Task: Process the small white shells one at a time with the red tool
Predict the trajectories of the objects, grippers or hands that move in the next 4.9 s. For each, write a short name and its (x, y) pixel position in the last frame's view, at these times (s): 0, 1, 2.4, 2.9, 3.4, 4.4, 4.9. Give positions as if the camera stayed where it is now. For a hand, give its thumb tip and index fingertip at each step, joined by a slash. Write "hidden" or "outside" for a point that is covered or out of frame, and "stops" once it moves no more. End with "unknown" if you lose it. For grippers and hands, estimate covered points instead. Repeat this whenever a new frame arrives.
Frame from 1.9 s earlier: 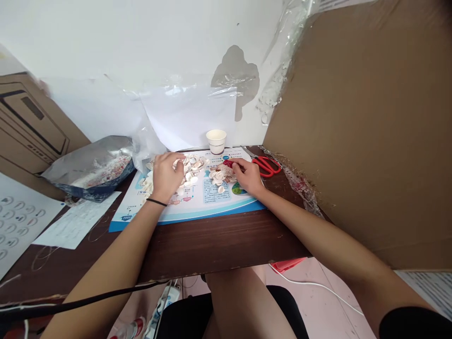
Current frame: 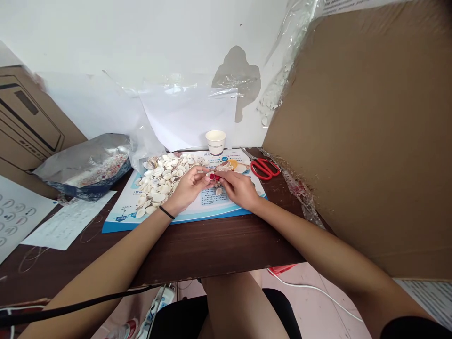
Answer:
right hand: (221, 180)/(213, 175) (228, 180)/(213, 177) (226, 177)/(213, 173) (221, 178)/(213, 173) (225, 179)/(213, 175) (227, 176)/(217, 172) (230, 176)/(218, 173)

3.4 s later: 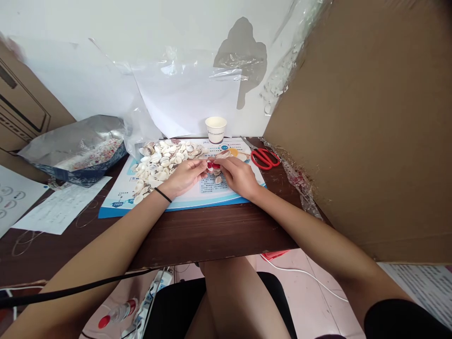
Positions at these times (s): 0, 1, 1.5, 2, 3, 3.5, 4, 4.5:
left hand: (209, 161)/(210, 166) (210, 164)/(214, 162) (209, 164)/(212, 155) (209, 163)/(211, 156) (209, 161)/(207, 165) (209, 161)/(209, 165) (210, 164)/(210, 162) (209, 163)/(209, 160)

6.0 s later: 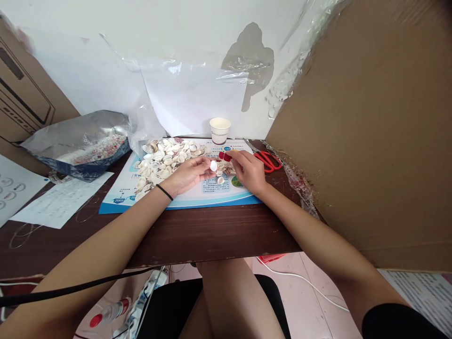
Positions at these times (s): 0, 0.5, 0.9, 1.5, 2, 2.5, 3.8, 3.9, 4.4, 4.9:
small red tool: (225, 156) (217, 163) (217, 168) (217, 165) (221, 163) (218, 164) (229, 157) (231, 157) (231, 157) (234, 153)
small white shell: (213, 166) (212, 166) (212, 163) (211, 165) (211, 161) (211, 164) (209, 159) (205, 156) (205, 157) (214, 158)
left hand: (213, 162)/(211, 165) (212, 159)/(212, 162) (211, 158)/(215, 160) (213, 165)/(214, 165) (212, 158)/(210, 164) (214, 162)/(212, 166) (208, 156)/(207, 159) (207, 154)/(206, 157) (208, 159)/(200, 157) (214, 162)/(209, 159)
right hand: (233, 161)/(223, 156) (227, 166)/(217, 161) (228, 170)/(215, 167) (225, 166)/(216, 162) (228, 163)/(219, 159) (225, 165)/(217, 159) (229, 160)/(228, 153) (230, 160)/(228, 154) (233, 160)/(229, 158) (236, 156)/(230, 154)

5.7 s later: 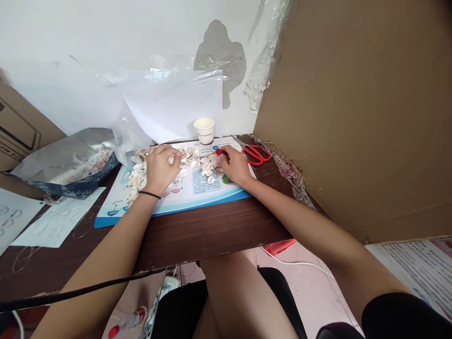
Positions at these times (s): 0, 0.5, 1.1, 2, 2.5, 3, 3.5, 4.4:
small red tool: (222, 153) (220, 157) (218, 157) (218, 155) (220, 152) (223, 147) (215, 154) (207, 165)
left hand: (180, 154)/(184, 156) (187, 167)/(197, 162) (188, 166)/(202, 160) (201, 163)/(205, 165) (205, 170)/(207, 172) (221, 184)/(224, 182) (206, 170)/(209, 164) (203, 165)/(207, 159)
right hand: (222, 155)/(217, 153) (219, 161)/(213, 156) (218, 159)/(213, 154) (217, 159)/(212, 154) (218, 156)/(220, 154) (223, 150)/(224, 151) (214, 157)/(214, 157) (207, 169)/(204, 163)

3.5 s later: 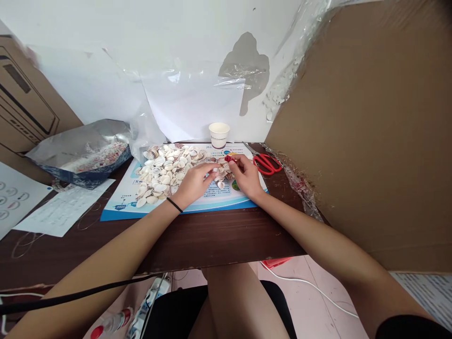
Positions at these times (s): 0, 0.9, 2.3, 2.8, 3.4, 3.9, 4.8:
small red tool: (230, 159) (221, 169) (218, 168) (219, 169) (225, 164) (218, 168) (218, 169)
left hand: (219, 174)/(222, 168) (218, 168)/(220, 162) (211, 166)/(212, 167) (216, 167)/(216, 167) (213, 166)/(216, 162) (215, 165)/(214, 169) (214, 166)/(210, 176)
right hand: (230, 162)/(228, 162) (221, 173)/(217, 166) (223, 171)/(215, 164) (224, 172)/(218, 168) (229, 167)/(224, 162) (223, 171)/(219, 166) (221, 172)/(220, 169)

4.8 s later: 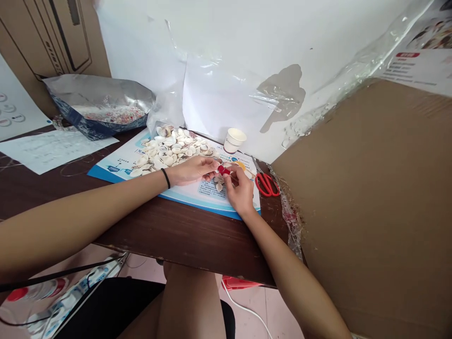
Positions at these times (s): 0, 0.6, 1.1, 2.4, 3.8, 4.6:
small red tool: (224, 170) (222, 173) (231, 168) (227, 169) (231, 168) (240, 163)
left hand: (223, 166)/(215, 174) (222, 163)/(218, 169) (221, 166)/(223, 150) (217, 168)/(224, 142) (217, 169)/(224, 138) (219, 168)/(230, 139)
right hand: (226, 174)/(225, 171) (225, 176)/(223, 173) (233, 172)/(231, 169) (228, 173)/(228, 169) (232, 173)/(228, 167) (240, 168)/(237, 162)

